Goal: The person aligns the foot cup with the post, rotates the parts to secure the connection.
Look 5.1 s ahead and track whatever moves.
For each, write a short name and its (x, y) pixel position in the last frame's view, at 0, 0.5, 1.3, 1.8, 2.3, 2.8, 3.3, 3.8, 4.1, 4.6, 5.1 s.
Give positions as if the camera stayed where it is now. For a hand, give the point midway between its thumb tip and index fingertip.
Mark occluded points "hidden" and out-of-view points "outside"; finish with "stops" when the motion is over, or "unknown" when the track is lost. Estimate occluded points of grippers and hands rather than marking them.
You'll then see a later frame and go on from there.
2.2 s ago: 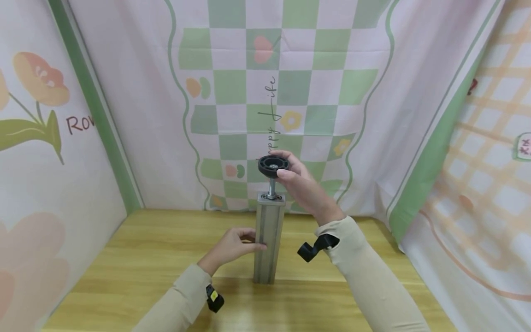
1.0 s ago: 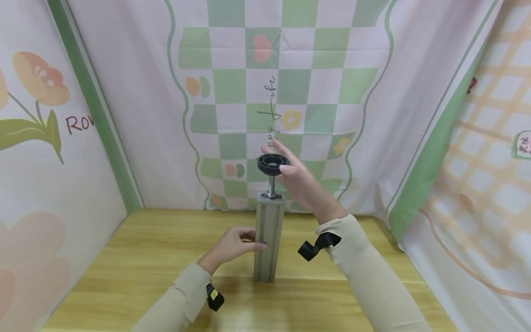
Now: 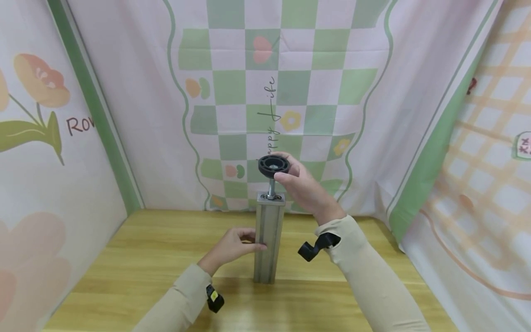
right hand: (283, 165) (280, 161) (282, 161) (281, 163) (283, 158) (284, 156) (283, 161) (283, 166) (283, 166) (289, 153) (288, 159)

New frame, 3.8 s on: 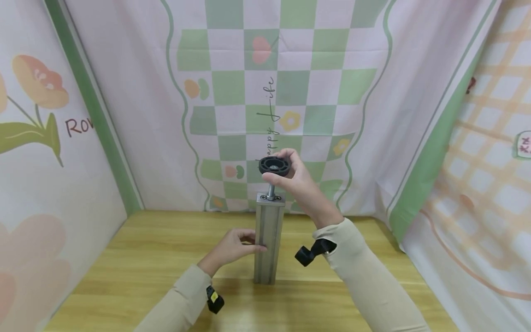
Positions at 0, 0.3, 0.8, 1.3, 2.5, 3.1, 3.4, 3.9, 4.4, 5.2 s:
right hand: (282, 166) (283, 167) (288, 153) (287, 159) (284, 168) (282, 158) (280, 160) (283, 163) (282, 164) (286, 158)

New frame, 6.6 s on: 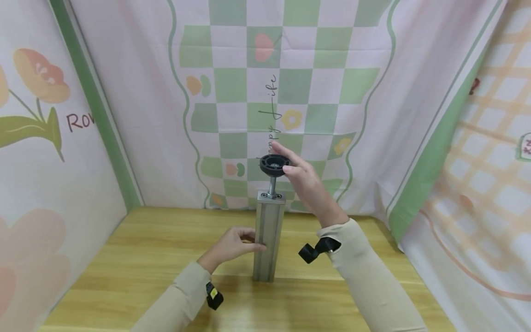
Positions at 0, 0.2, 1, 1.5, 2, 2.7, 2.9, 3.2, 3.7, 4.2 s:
black foot cup with threaded stem: (274, 166) (274, 166) (274, 167) (275, 166) (275, 167) (275, 168) (276, 167) (278, 168) (291, 166) (308, 178)
left hand: (275, 246) (275, 246) (275, 246) (276, 246) (275, 239) (281, 237) (283, 238) (284, 240) (286, 237) (281, 239)
right hand: (289, 155) (288, 157) (281, 160) (280, 161) (285, 158) (283, 163) (283, 165) (283, 167) (297, 170) (316, 184)

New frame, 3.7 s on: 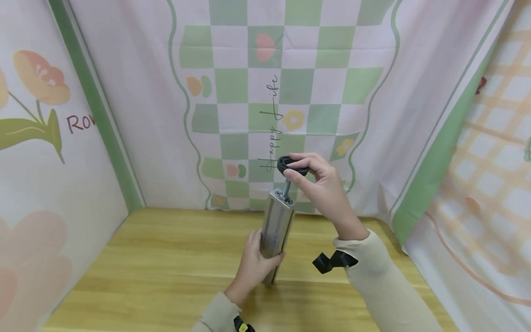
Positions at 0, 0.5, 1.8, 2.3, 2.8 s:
black foot cup with threaded stem: (292, 168) (309, 180) (321, 259) (318, 280) (318, 290)
silver aluminum post: (275, 236) (273, 236) (240, 263) (237, 275) (238, 279)
left hand: (288, 239) (283, 242) (252, 263) (252, 273) (253, 278)
right hand: (299, 172) (318, 186) (334, 261) (332, 281) (332, 289)

